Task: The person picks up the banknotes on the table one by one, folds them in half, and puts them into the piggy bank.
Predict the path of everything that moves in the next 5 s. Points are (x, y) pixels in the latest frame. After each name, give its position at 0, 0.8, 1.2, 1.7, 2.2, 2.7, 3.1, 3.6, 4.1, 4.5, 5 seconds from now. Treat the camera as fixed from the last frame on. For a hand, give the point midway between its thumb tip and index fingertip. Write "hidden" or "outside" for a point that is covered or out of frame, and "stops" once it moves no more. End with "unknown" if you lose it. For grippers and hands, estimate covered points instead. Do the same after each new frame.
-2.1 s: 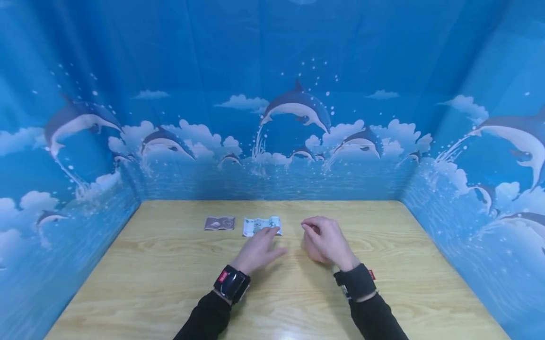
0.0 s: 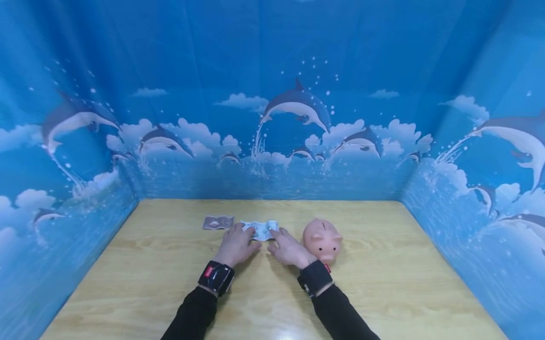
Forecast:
pale blue-green banknote: (260, 230) (261, 233) (262, 234) (262, 227) (262, 220) (262, 219) (268, 220) stops
left hand: (257, 238) (255, 235) (250, 234) (247, 228) (245, 216) (245, 216) (253, 217) (255, 215) (264, 219) stops
right hand: (268, 237) (265, 246) (266, 245) (274, 229) (278, 220) (278, 216) (273, 221) (275, 220) stops

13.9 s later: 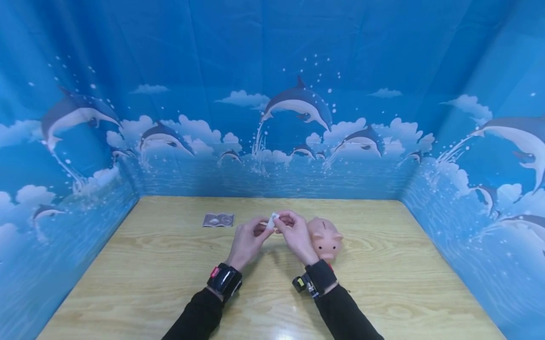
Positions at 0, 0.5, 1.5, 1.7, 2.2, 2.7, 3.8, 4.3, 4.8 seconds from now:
pale blue-green banknote: (272, 221) (276, 218) (278, 216) (279, 215) (282, 215) (290, 214) (307, 210) (314, 211) (319, 211)
left hand: (271, 227) (272, 230) (272, 227) (272, 226) (276, 227) (286, 226) (303, 223) (308, 223) (314, 223)
right hand: (273, 218) (278, 214) (275, 215) (275, 215) (276, 216) (286, 216) (301, 211) (308, 212) (315, 213)

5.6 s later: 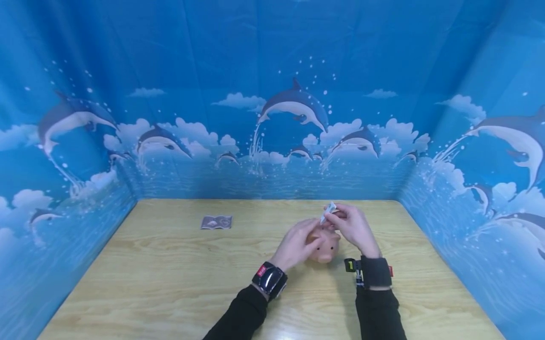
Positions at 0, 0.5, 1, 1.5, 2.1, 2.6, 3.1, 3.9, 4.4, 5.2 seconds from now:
pale blue-green banknote: (328, 212) (329, 215) (328, 215) (327, 216) (323, 222) (321, 223) (320, 224) (321, 223) hidden hidden
right hand: (323, 214) (325, 217) (323, 218) (320, 221) (319, 216) (319, 218) (318, 222) stops

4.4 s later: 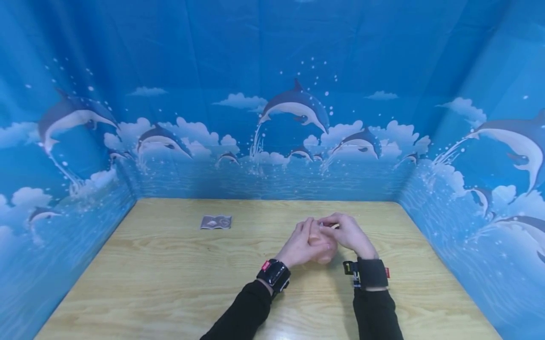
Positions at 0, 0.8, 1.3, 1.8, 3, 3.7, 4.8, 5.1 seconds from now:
left hand: (320, 230) (319, 230) (320, 230) (320, 230) (313, 229) (294, 236) (269, 239) (263, 238)
right hand: (318, 226) (318, 226) (319, 225) (319, 225) (320, 221) (312, 220) (277, 235) (273, 237)

